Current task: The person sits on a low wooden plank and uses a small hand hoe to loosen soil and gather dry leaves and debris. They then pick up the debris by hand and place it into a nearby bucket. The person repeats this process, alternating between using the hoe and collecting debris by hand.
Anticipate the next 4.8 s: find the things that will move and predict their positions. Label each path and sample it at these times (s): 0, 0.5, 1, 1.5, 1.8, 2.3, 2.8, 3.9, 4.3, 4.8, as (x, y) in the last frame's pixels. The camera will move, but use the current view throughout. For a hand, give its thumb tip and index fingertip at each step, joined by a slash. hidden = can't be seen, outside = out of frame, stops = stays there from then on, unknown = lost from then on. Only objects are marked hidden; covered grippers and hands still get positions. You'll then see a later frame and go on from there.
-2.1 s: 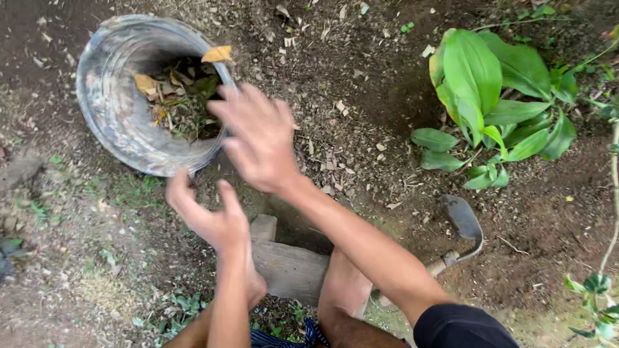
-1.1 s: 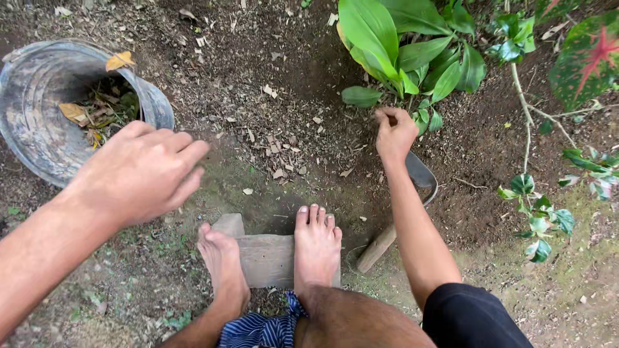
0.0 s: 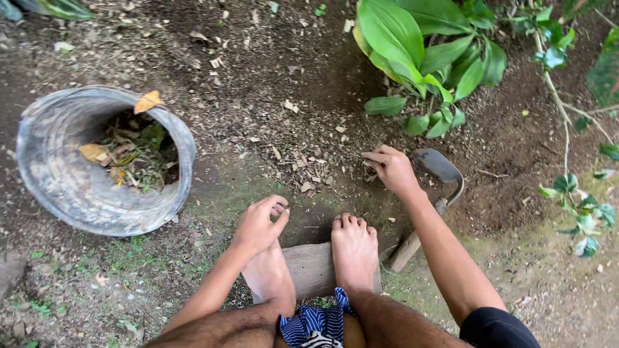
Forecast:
left hand: (286, 213)/(284, 205) (281, 176)/(280, 173) (288, 164)/(288, 154) (290, 159)/(276, 126) (273, 156)/(264, 143) (289, 153)/(271, 106) (254, 135)/(262, 131) (289, 164)/(287, 156) (287, 174)/(271, 157) (292, 177)/(286, 160)
right hand: (364, 161)/(358, 151) (364, 140)/(368, 141) (183, 161)/(156, 129) (396, 203)/(386, 178) (453, 142)/(453, 116) (275, 137)/(308, 90) (293, 108)/(278, 109) (316, 175)/(321, 135) (303, 177)/(303, 150) (297, 133)/(291, 126)

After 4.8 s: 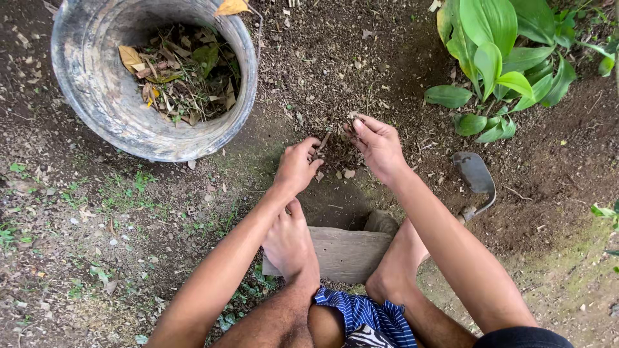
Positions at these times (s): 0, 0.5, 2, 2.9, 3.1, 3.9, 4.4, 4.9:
short brown twig: (322, 143) (318, 126) (177, 86) stops
left hand: (323, 161)/(321, 142) (315, 134)/(315, 131) (309, 167)/(313, 160) (173, 119)/(137, 88) (203, 148)/(181, 142) (304, 170)/(299, 166) (300, 166)/(294, 162) (308, 143)/(293, 108)
right hand: (353, 114)/(346, 105) (321, 67)/(318, 40) (344, 166)/(341, 159) (312, 151)/(310, 143) (203, 133)/(195, 101) (324, 142)/(327, 99) (321, 85)/(368, 32) (339, 129)/(331, 107)

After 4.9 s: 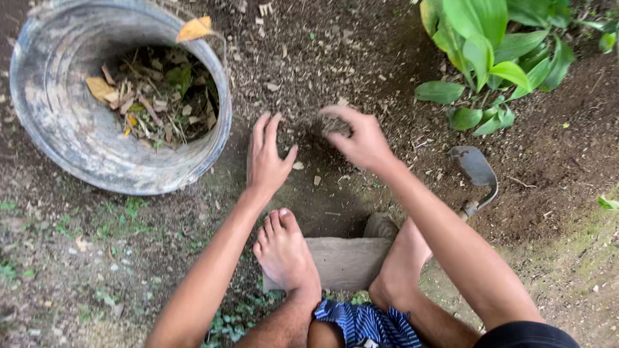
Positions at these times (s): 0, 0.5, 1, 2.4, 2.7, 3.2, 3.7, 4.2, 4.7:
left hand: (297, 145)/(277, 111) (298, 137)/(297, 117) (297, 129)/(295, 122) (295, 136)/(292, 130) (297, 138)/(293, 131) (295, 132)/(302, 108) (257, 150)/(280, 140) (208, 183)/(213, 167) (312, 131)/(300, 121)
right hand: (325, 130)/(315, 108) (347, 114)/(326, 89) (331, 127)/(332, 110) (338, 109)/(339, 104) (326, 76)/(323, 71) (339, 105)/(337, 99) (316, 85)/(310, 76) (361, 83)/(408, 59) (322, 109)/(318, 99)

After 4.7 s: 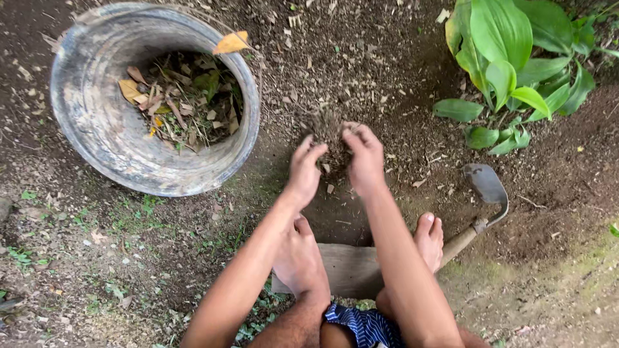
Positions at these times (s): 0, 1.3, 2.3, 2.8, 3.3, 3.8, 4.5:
small hand hoe with wooden handle: (482, 224) (482, 224) (482, 224) (489, 221) (478, 127) (363, 79) (391, 70)
left hand: (326, 140)/(313, 128) (322, 156)/(313, 129) (304, 110)/(278, 71) (343, 162)/(329, 119) (332, 150)/(287, 97) (330, 123)/(266, 69) (331, 128)/(283, 73)
right hand: (339, 120)/(335, 109) (364, 121)/(364, 117) (339, 130)/(331, 121) (424, 216)/(433, 218) (460, 144)/(464, 129) (363, 81)/(365, 70) (394, 80)/(399, 63)

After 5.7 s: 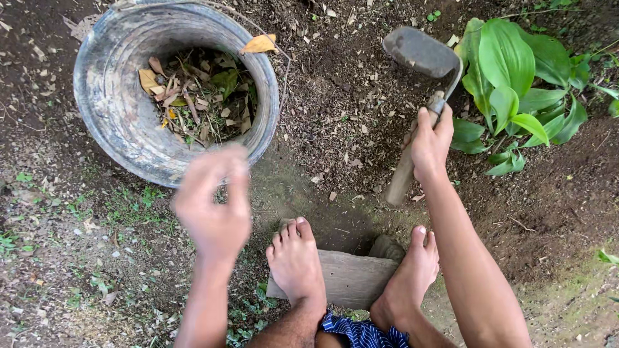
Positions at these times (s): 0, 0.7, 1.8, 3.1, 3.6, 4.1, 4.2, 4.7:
small hand hoe with wooden handle: (436, 102) (424, 116) (422, 89) (396, 100) (419, 122) (411, 132) (412, 132) (416, 123)
left hand: (240, 162)/(244, 158) (327, 197)/(326, 183) (321, 183)/(318, 171) (323, 183)/(319, 173) (316, 123)/(319, 118) (333, 80)/(330, 68) (328, 80)/(326, 77) (334, 149)/(341, 139)
right hand: (422, 107)/(424, 107) (407, 124)/(415, 114) (404, 101)/(416, 86) (383, 109)/(394, 95) (403, 128)/(409, 118) (383, 147)/(409, 130) (387, 144)/(419, 126) (371, 129)/(361, 110)

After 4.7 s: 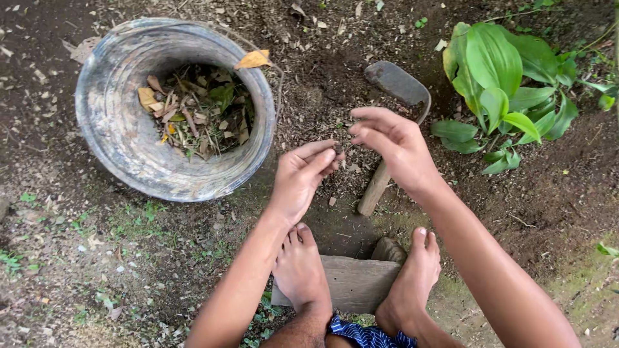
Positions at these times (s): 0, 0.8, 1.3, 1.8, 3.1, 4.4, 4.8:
left hand: (329, 154)/(336, 144) (328, 159)/(335, 149) (301, 153)/(330, 141) (302, 154)/(335, 149) (286, 180)/(311, 159) (245, 16)/(227, 10) (326, 160)/(306, 143)
right hand: (364, 133)/(354, 115) (343, 155)/(337, 141) (346, 148)/(337, 135) (365, 130)/(331, 137) (352, 150)/(342, 146) (182, 26)/outside unknown

